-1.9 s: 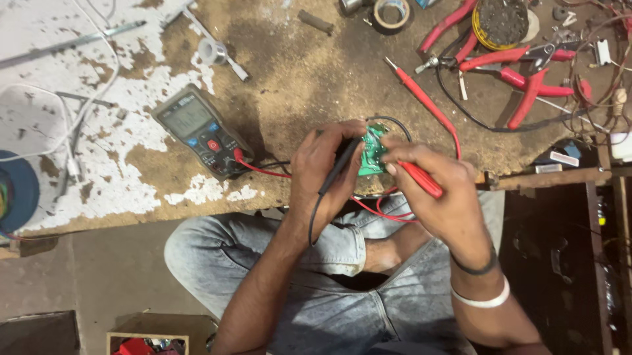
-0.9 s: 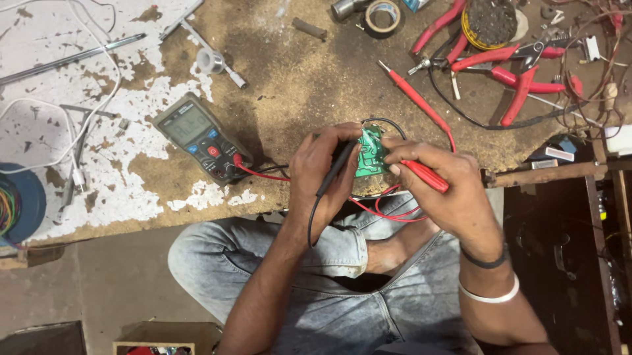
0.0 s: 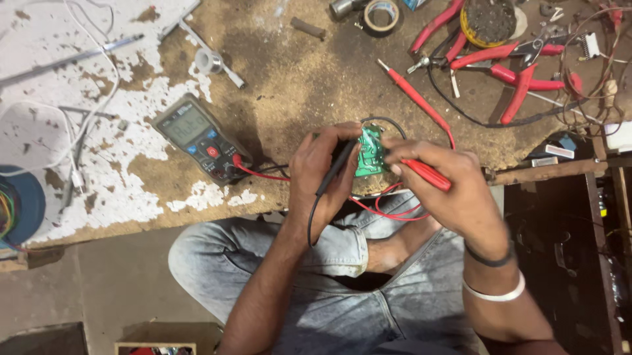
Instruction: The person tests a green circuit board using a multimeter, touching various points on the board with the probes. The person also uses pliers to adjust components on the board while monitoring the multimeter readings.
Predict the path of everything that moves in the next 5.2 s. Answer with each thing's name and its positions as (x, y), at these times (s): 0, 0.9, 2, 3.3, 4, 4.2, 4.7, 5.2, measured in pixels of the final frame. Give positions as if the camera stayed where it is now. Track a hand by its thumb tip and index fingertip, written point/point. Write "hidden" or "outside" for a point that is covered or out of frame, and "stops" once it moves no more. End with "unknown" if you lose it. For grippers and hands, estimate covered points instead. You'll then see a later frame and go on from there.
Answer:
red-handled screwdriver: (418, 171) (413, 173) (408, 177) (407, 182) (399, 170) (407, 177) (417, 190) (409, 190)
right hand: (393, 167)/(391, 156) (396, 175)/(391, 162) (391, 174)/(386, 160) (383, 172)/(379, 159) (383, 164)/(382, 149) (384, 169)/(380, 156) (398, 187)/(393, 174) (389, 184)/(387, 171)

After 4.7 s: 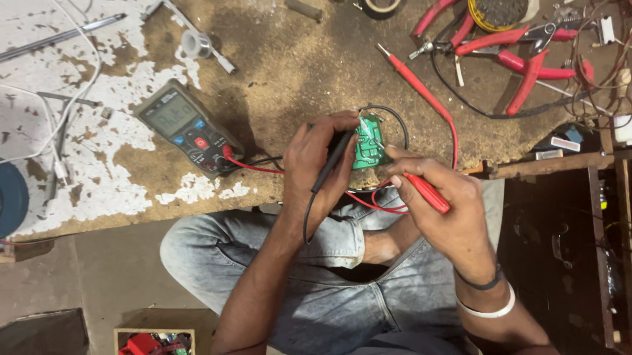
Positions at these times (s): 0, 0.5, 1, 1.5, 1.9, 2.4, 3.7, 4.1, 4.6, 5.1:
green circuit board: (366, 143) (366, 142) (363, 144) (364, 143) (363, 144) (364, 143) (371, 156) (371, 154) (370, 156) (371, 150)
black multimeter probe: (333, 160) (332, 160) (330, 161) (332, 160) (331, 161) (331, 161) (333, 183) (333, 183) (330, 181) (333, 176)
red-handled screwdriver: (418, 184) (409, 184) (402, 183) (401, 195) (398, 187) (403, 193) (426, 149) (425, 153) (427, 151) (421, 155)
right hand: (398, 181)/(393, 167) (389, 178)/(387, 165) (383, 173)/(382, 161) (383, 176)/(380, 164) (385, 178)/(382, 165) (382, 179)/(380, 165) (376, 134)/(386, 130) (380, 143)/(384, 129) (381, 140)/(382, 128) (380, 156)/(377, 119)

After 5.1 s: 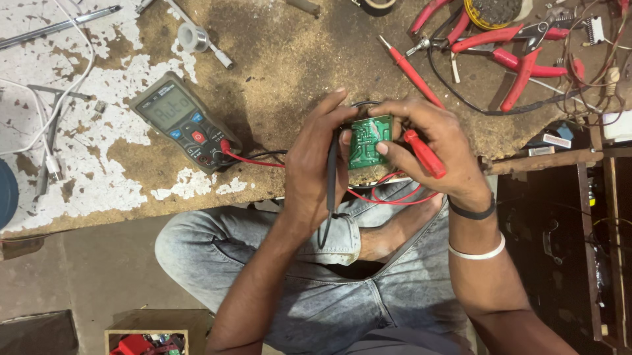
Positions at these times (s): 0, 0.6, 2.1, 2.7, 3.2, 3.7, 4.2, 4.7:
green circuit board: (369, 142) (355, 151) (357, 136) (361, 137) (362, 137) (362, 138) (361, 134) (365, 130)
black multimeter probe: (332, 169) (319, 167) (353, 165) (367, 171) (369, 171) (369, 170) (368, 165) (370, 164)
red-handled screwdriver: (419, 147) (406, 161) (429, 144) (438, 146) (440, 148) (442, 145) (442, 143) (439, 140)
left hand: (350, 127)/(349, 109) (361, 137)/(344, 125) (356, 136)/(350, 108) (387, 164)/(355, 107) (386, 162)/(354, 108) (386, 161)/(353, 107) (383, 157)/(351, 103) (385, 156)/(357, 100)
right hand: (378, 149)/(376, 111) (368, 167)/(362, 118) (397, 127)/(388, 126) (410, 131)/(392, 135) (409, 134)/(392, 136) (413, 132)/(395, 136) (411, 129)/(392, 134) (411, 125)/(394, 130)

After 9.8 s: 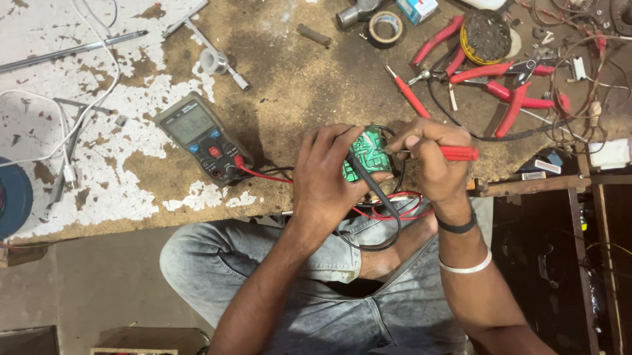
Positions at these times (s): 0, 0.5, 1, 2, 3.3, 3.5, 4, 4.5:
red-handled screwdriver: (440, 153) (437, 162) (437, 158) (438, 156) (437, 121) (426, 121) (427, 117) (429, 111)
right hand: (413, 139)/(396, 144) (409, 147)/(397, 154) (411, 144)/(396, 149) (413, 142)/(395, 148) (423, 113)/(435, 88) (409, 112)/(441, 80) (413, 117)/(460, 75) (418, 108)/(478, 70)

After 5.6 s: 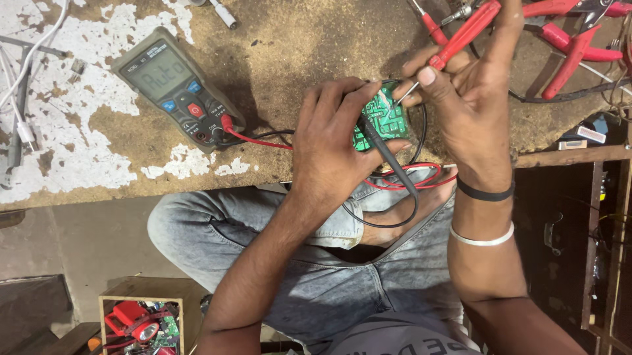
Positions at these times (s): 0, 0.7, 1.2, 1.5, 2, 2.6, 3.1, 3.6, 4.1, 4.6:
right hand: (419, 65)/outside (419, 68)/outside (412, 72)/outside (418, 72)/outside (416, 71)/outside (425, 78)/(508, 11) (418, 75)/(501, 0) (417, 71)/outside (417, 69)/outside (415, 79)/outside

